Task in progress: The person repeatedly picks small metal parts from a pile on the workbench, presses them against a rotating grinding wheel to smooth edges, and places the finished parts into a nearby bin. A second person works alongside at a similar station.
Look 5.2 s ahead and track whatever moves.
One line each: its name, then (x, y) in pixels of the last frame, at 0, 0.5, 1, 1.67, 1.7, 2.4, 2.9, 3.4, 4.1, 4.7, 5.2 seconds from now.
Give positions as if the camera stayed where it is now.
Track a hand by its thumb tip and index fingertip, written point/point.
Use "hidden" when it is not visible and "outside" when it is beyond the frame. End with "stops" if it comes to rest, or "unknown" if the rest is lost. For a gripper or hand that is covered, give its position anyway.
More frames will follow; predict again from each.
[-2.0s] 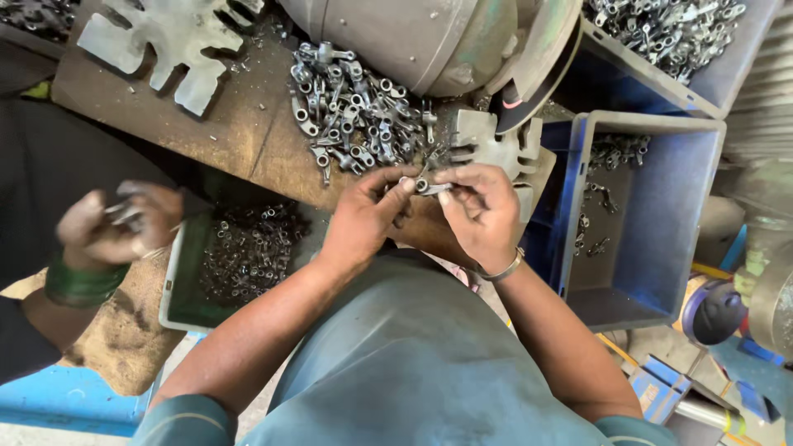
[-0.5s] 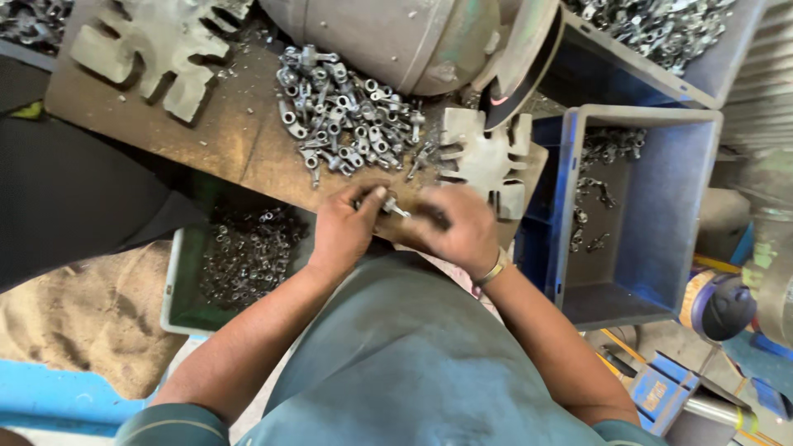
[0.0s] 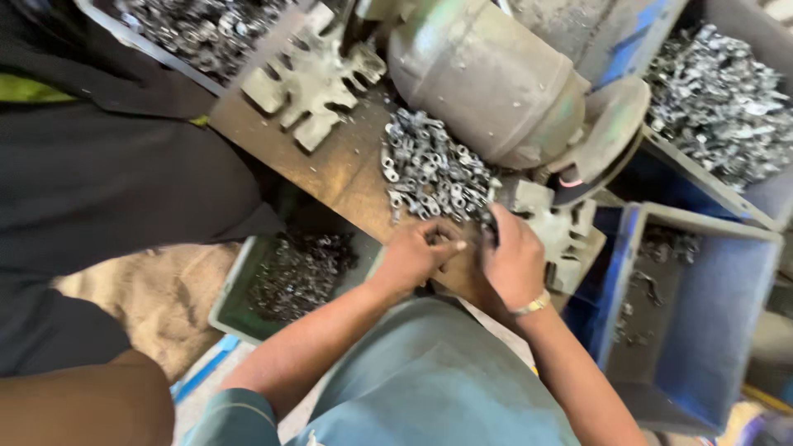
handful of small metal levers: (436, 237) (421, 240) (404, 244) (435, 265) (436, 264) (417, 279) (399, 278) (416, 223) (384, 186) (374, 163) (423, 273)
small metal rocker lever: (488, 227) (498, 269) (538, 229) (502, 263) (491, 260) hidden hidden hidden hidden hidden hidden
small metal rocker lever: hidden hidden hidden hidden hidden hidden (465, 212) (465, 230) (538, 245) (537, 230) (535, 236)
left hand: (460, 247)/(455, 243) (477, 268)/(493, 244) (407, 199)/(434, 197) (462, 274)/(462, 263) (462, 269)/(462, 258) (423, 283)/(427, 269) (396, 250)/(408, 257) (442, 231)/(435, 213) (409, 184)/(385, 131) (415, 166)/(411, 131) (441, 285)/(445, 270)
right hand: (487, 231)/(492, 203) (486, 273)/(501, 251) (522, 233)/(549, 233) (500, 263)/(519, 267) (489, 274)/(505, 278) outside (449, 218)/(466, 192) (461, 229)/(460, 210) (521, 244)/(542, 235) (522, 231)/(550, 234) (520, 237)/(546, 245)

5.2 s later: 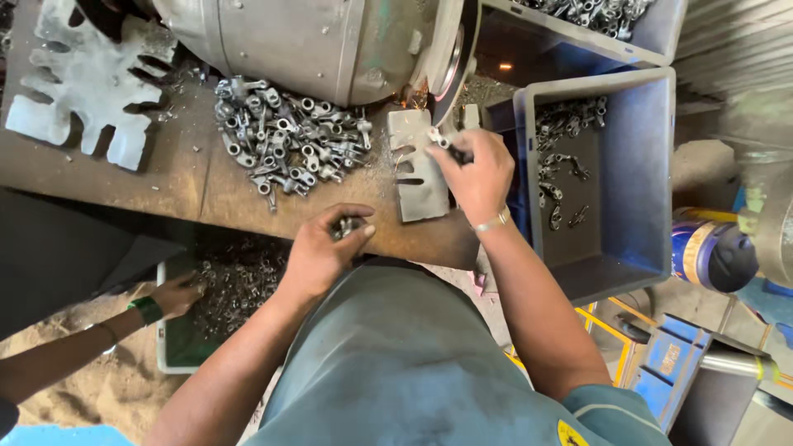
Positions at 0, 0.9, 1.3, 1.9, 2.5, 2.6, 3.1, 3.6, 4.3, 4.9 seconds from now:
handful of small metal levers: (348, 227) (322, 242) (355, 208) (386, 246) (371, 237) (360, 231) (298, 245) (360, 219) (365, 263) (369, 259)
small metal rocker lever: hidden (361, 154) (388, 194) (436, 148) (406, 212) (375, 216) hidden hidden hidden hidden
small metal rocker lever: hidden hidden hidden hidden hidden hidden (330, 140) (392, 209) (437, 146) (433, 190)
left hand: (370, 231)/(370, 214) (316, 204)/(319, 206) (379, 203)/(380, 198) (408, 238)/(407, 238) (393, 225)/(391, 222) (382, 219)/(379, 217) (289, 220)/(295, 219) (379, 206)/(382, 202) (381, 249)/(386, 248) (389, 242)/(386, 237)
right hand: (430, 150)/(458, 147) (366, 164)/(364, 130) (402, 200)/(394, 161) (423, 153)/(449, 146) (409, 217)/(423, 210) (393, 237)/(394, 228) (324, 144)/(324, 122) (387, 219)/(398, 200) (423, 151)/(451, 145) (425, 196)/(446, 199)

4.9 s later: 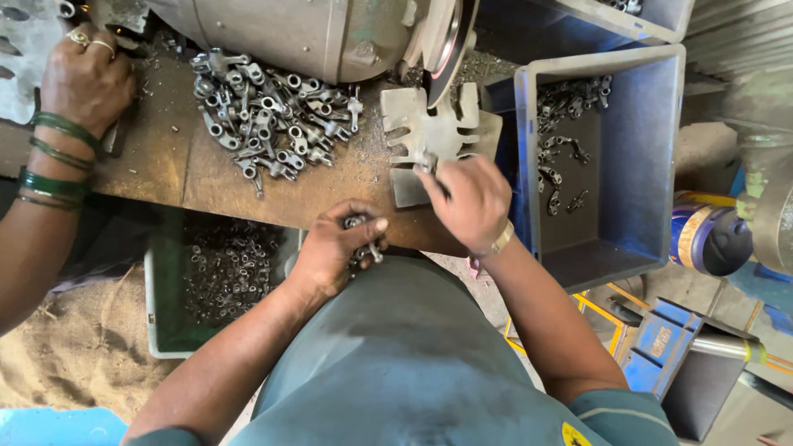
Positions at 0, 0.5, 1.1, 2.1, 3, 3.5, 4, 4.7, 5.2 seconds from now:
handful of small metal levers: (363, 239) (350, 212) (308, 230) (350, 248) (382, 212) (447, 172) hidden hidden hidden
small metal rocker lever: (429, 166) (369, 209) hidden hidden hidden hidden hidden hidden hidden
small metal rocker lever: hidden hidden (395, 163) (433, 124) (412, 197) hidden hidden hidden hidden
left hand: (384, 221)/(380, 216) (354, 194)/(360, 191) (306, 226)/(301, 208) (358, 243)/(357, 227) (400, 212)/(400, 189) (493, 135)/(487, 117) unknown
right hand: (421, 173)/(443, 176) (372, 220)/(381, 199) (389, 163)/(401, 149) (423, 135)/(450, 126) (427, 216)/(429, 210) (465, 211)/(494, 193) (497, 225)/(513, 217) (386, 234)/(392, 223) (410, 222)/(423, 202)

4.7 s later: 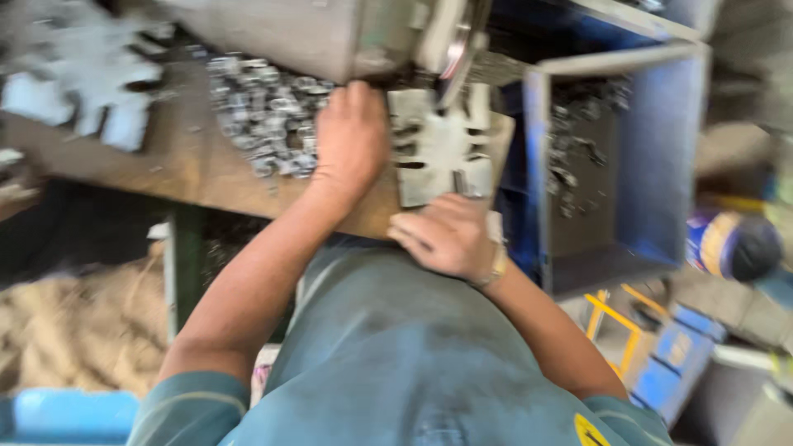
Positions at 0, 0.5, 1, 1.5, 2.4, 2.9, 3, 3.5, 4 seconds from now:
small metal rocker lever: hidden (387, 155) (432, 158) (442, 114) hidden hidden hidden hidden hidden
small metal rocker lever: hidden hidden hidden (380, 207) (416, 193) (446, 122) (447, 115) (471, 132) hidden
left hand: (378, 116)/(371, 105) (397, 169)/(393, 152) (417, 167)/(415, 154) (397, 207)/(387, 191) (394, 199)/(403, 181) (387, 187)/(382, 172) (385, 195)/(380, 180) (273, 123)/(245, 95) (344, 184)/(349, 166)
right hand: (397, 230)/(403, 219) (421, 219)/(434, 199) (425, 169)/(447, 157) (430, 121)/(458, 118) (415, 208)/(434, 182) (431, 128)/(456, 124) (433, 118)/(460, 117) (468, 130)/(495, 123) (405, 196)/(420, 167)

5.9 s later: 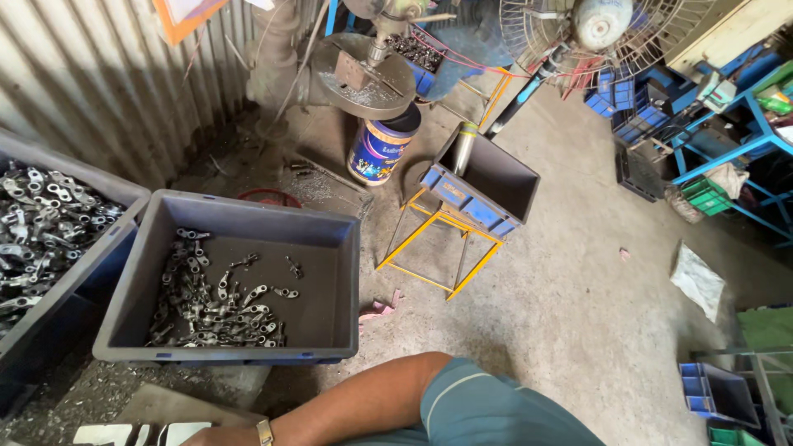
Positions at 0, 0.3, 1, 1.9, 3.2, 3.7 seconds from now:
small metal rocker lever: hidden hidden hidden outside outside (133, 433)

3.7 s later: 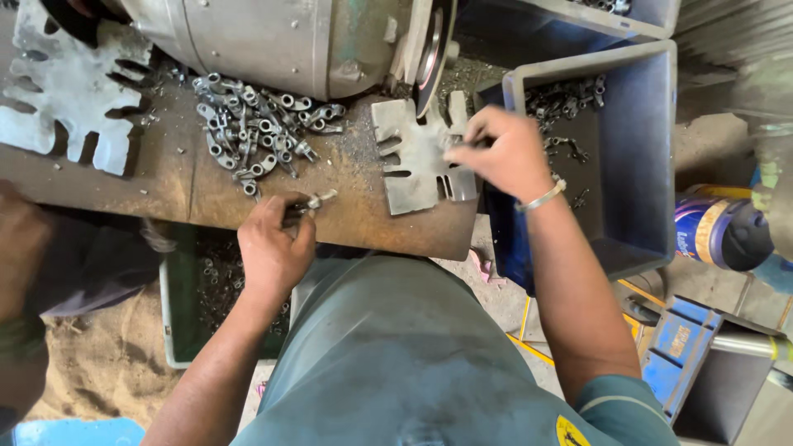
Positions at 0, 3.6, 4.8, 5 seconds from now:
small metal rocker lever: hidden hidden (379, 207) (378, 224)
left hand: (307, 211)/(303, 195) (403, 185)/(398, 156) (389, 219)/(386, 205) (382, 221)/(385, 210)
right hand: (454, 137)/(476, 131) (402, 168)/(405, 142) (412, 225)/(409, 218) (449, 225)/(451, 216)

